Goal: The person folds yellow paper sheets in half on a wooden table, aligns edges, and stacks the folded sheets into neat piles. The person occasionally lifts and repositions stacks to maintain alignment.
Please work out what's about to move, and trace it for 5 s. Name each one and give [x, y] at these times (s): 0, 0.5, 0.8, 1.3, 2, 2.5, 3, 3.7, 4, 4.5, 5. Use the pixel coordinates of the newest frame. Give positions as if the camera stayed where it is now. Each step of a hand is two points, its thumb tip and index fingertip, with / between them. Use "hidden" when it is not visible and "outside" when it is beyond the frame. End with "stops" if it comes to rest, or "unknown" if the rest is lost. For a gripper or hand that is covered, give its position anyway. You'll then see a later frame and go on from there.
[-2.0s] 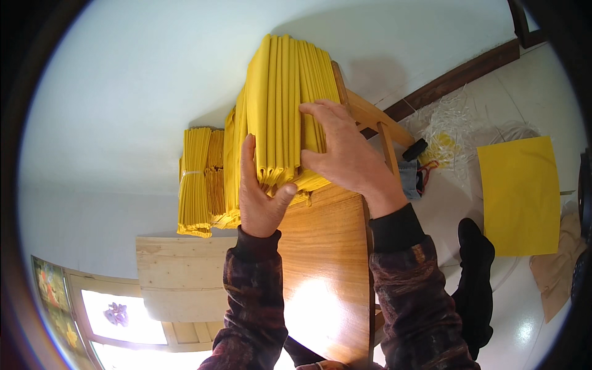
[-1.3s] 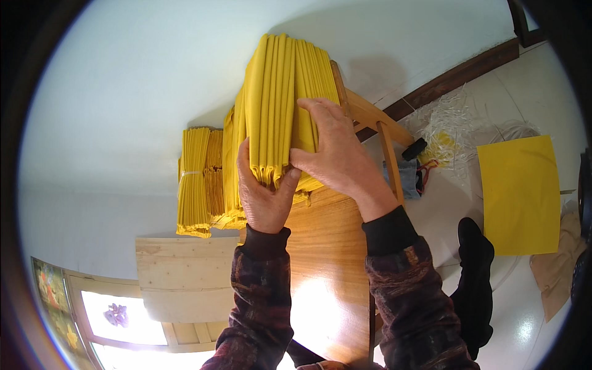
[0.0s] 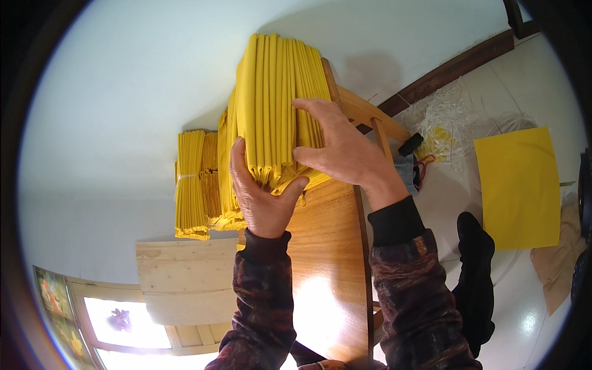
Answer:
left hand: [293, 172]/[241, 141] [290, 166]/[239, 141] [293, 168]/[237, 142] [290, 162]/[227, 144] [288, 164]/[225, 144] [296, 167]/[232, 148] [291, 170]/[230, 149] [292, 169]/[231, 147] [308, 168]/[241, 150] [301, 167]/[236, 152] [300, 168]/[235, 152]
right hand: [299, 151]/[301, 104] [322, 146]/[310, 105] [315, 150]/[307, 105] [314, 145]/[314, 101] [319, 155]/[316, 107] [321, 150]/[322, 100] [333, 152]/[325, 103] [331, 156]/[321, 109] [319, 154]/[319, 104] [337, 149]/[330, 102] [328, 155]/[326, 106]

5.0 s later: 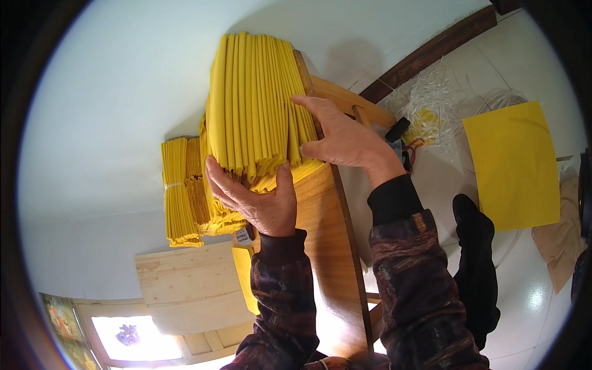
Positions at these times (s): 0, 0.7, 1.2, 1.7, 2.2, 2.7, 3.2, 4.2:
left hand: [278, 166]/[207, 158] [285, 164]/[217, 159] [285, 164]/[214, 159] [300, 161]/[234, 157] unknown
right hand: [306, 149]/[300, 99] [318, 145]/[304, 98] [314, 150]/[300, 101] [311, 147]/[302, 100] [322, 145]/[312, 99] [321, 149]/[311, 101] [313, 149]/[308, 100] [322, 148]/[314, 102]

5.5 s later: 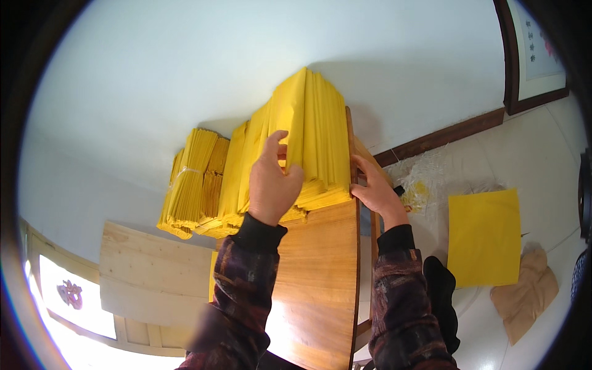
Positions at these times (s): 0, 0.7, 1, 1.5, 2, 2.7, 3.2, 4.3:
stack of folded yellow paper: [317, 139] [300, 141] [300, 141] [300, 141] [300, 141] [300, 141] [300, 141] [306, 141]
folded yellow paper sheet: [289, 125] [247, 237] [292, 294] [278, 303] [290, 297] [289, 299] [297, 292] [255, 311]
left hand: [297, 164]/[285, 136] [252, 292]/[248, 281] [279, 338]/[281, 333] [293, 333]/[290, 318] [300, 323]/[286, 302] [289, 318]/[280, 296] [285, 317]/[277, 296] [294, 210]/[300, 199]
right hand: [347, 184]/[354, 157] [320, 231]/[329, 208] [346, 287]/[355, 269] [301, 313]/[294, 297] [306, 277]/[299, 254] [320, 271]/[327, 242] [345, 255]/[348, 246] [344, 138]/[342, 133]

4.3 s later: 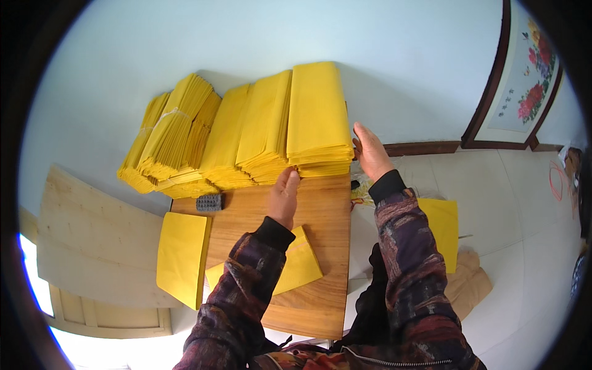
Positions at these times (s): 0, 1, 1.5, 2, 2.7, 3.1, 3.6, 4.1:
stack of folded yellow paper: [318, 117] [327, 115] [323, 118] [328, 115] [332, 115] [327, 119] [325, 120] [323, 124]
left hand: [296, 173]/[292, 167] [304, 171]/[309, 174] [306, 178]/[305, 172] [318, 176]/[315, 169] [326, 174]/[320, 164] [325, 181]/[319, 170] [309, 180]/[306, 175] [312, 181]/[312, 178]
right hand: [359, 123]/[348, 120] [363, 129]/[347, 139] [360, 129]/[345, 139] [366, 133]/[352, 137] [368, 138]/[359, 138] [361, 144]/[352, 145] [358, 147]/[351, 149] [353, 155]/[352, 157]

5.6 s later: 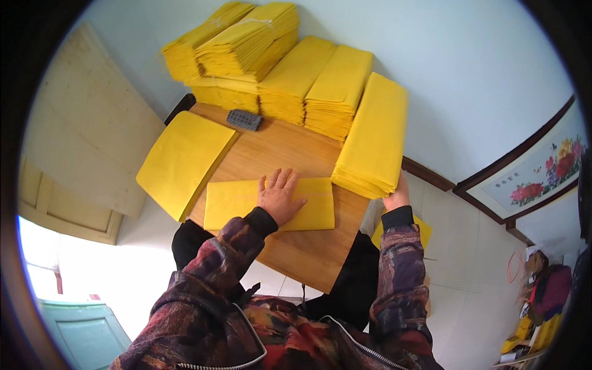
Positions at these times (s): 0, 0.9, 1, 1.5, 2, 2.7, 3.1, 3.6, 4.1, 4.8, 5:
stack of folded yellow paper: [375, 135] [375, 135] [374, 136] [354, 174] [349, 182] [348, 184] [345, 184] [349, 189] [338, 186] [349, 184] [349, 184]
folded yellow paper sheet: [269, 203] [265, 242] stops
left hand: [301, 198]/[297, 174] [345, 133]/[353, 142] [345, 135]/[355, 144] [317, 177]/[329, 185] [307, 140]/[316, 147] [341, 141]/[346, 131] [335, 142]/[336, 130] [353, 189]/[364, 159] [349, 193]/[360, 163] [329, 137]/[319, 123] [344, 154]/[329, 132]
right hand: [396, 163]/[386, 160] [395, 152]/[384, 148] [390, 155]/[381, 152] [361, 205]/[362, 193] [382, 201]/[377, 191] [392, 187]/[384, 165] [388, 184]/[383, 165] [380, 186]/[379, 173] [367, 192]/[362, 185] [377, 208]/[371, 196] [391, 197]/[381, 182]

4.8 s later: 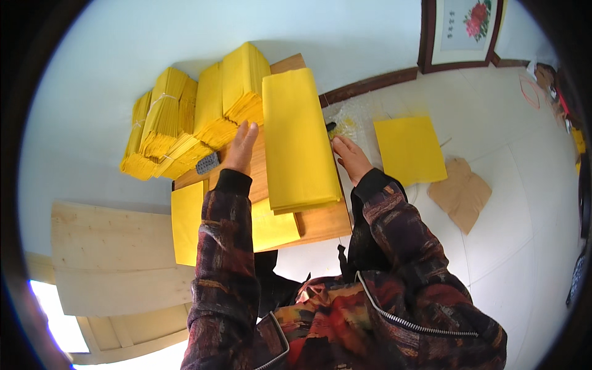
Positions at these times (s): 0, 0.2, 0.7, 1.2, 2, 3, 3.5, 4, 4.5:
stack of folded yellow paper: [299, 141] [299, 141] [302, 144] [308, 144] [309, 147] [275, 122] [270, 114] [279, 115] [284, 91]
left hand: [252, 125]/[248, 121] [268, 125]/[257, 121] [308, 142]/[285, 120] [317, 146]/[297, 117] [307, 163]/[282, 121] [247, 175]/[248, 159] [249, 165]/[251, 147] [255, 163]/[256, 147] [267, 137]/[240, 119]
right hand: [334, 137]/[330, 134] [332, 120]/[326, 118] [328, 122]/[319, 126] [335, 118]/[320, 118] [336, 119]/[320, 120] [316, 114]/[303, 107] [297, 126]/[290, 115] [306, 120]/[301, 113] [318, 104]/[307, 102]

